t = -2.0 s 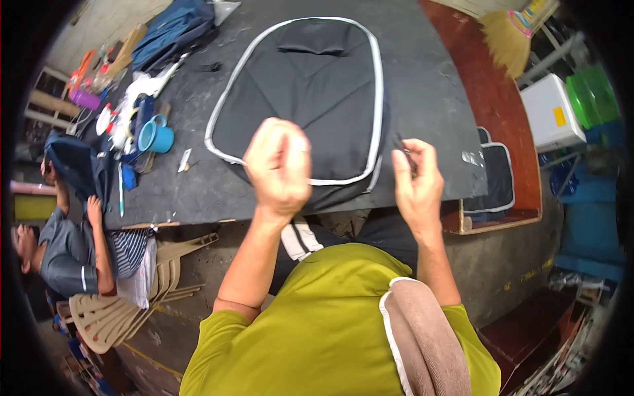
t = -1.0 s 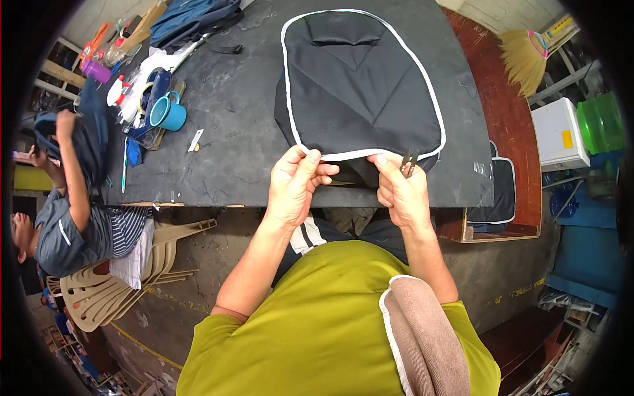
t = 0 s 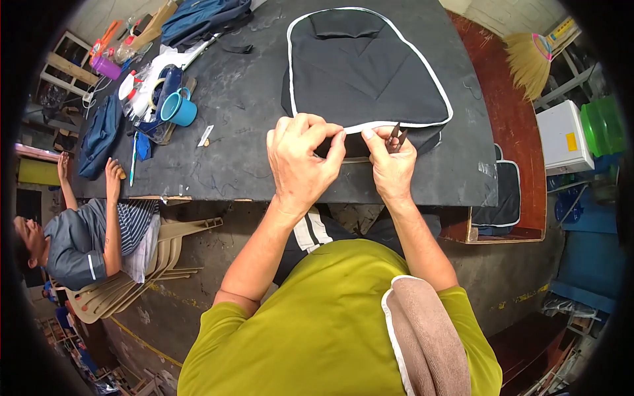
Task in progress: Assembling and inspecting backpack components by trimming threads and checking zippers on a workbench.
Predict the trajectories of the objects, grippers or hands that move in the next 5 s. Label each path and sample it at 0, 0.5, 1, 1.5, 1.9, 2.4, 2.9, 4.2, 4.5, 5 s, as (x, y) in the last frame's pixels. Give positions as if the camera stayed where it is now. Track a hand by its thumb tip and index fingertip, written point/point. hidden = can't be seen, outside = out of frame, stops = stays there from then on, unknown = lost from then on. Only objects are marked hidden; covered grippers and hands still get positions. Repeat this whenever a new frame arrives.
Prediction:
black thread snips: (396, 139) (374, 143) (362, 142) (410, 141) (404, 134) (400, 135) (397, 141) (414, 133) stops
left hand: (339, 134)/(334, 128) (327, 125)/(326, 127) (331, 124)/(330, 126) (295, 129)/(290, 143) (349, 135)/(342, 132) (332, 125)/(331, 125) (346, 132)/(346, 122) (375, 124)/(380, 117) (379, 121)/(380, 115) (380, 128)/(380, 124)
right hand: (365, 130)/(368, 133) (364, 145)/(378, 136) (351, 142)/(366, 137) (389, 133)/(383, 145) (381, 129)/(395, 145) (380, 131)/(383, 142) (382, 132)/(379, 140) (395, 127)/(393, 136) stops

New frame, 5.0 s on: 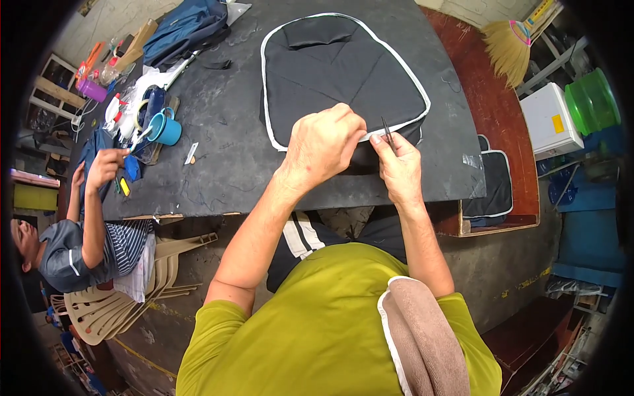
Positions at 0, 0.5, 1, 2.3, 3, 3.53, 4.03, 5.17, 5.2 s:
black thread snips: (388, 135) (387, 137) (387, 148) (378, 147) (394, 110) (372, 171) (394, 122) (374, 153) (374, 153)
left hand: (357, 131)/(356, 127) (359, 138)/(362, 124) (348, 125)/(346, 128) (334, 135)/(332, 135) (312, 123)/(306, 141) (240, 130)/(255, 149) (326, 147)/(332, 159) (345, 147)/(347, 155) (345, 147)/(347, 155)
right hand: (371, 132)/(371, 140) (372, 135)/(366, 136) (372, 144)/(383, 143) (362, 144)/(369, 146) (377, 113)/(392, 98) (344, 174)/(376, 186) (377, 121)/(383, 118) (366, 156)/(372, 151) (364, 156)/(371, 151)

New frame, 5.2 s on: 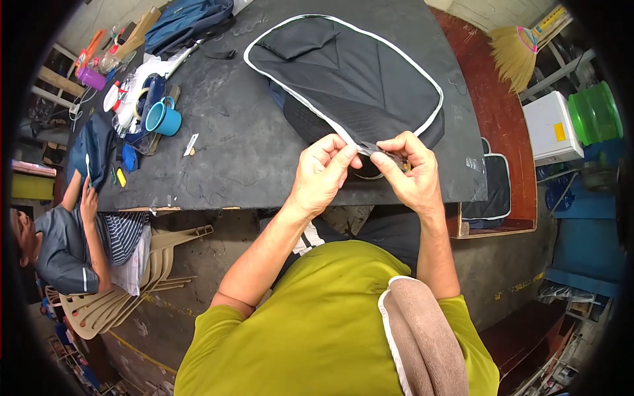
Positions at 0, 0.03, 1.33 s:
left hand: (353, 145)/(354, 153) (353, 145)/(354, 153) (375, 181)/(386, 160)
right hand: (373, 155)/(379, 151) (372, 155)/(379, 150) (460, 149)/(458, 168)

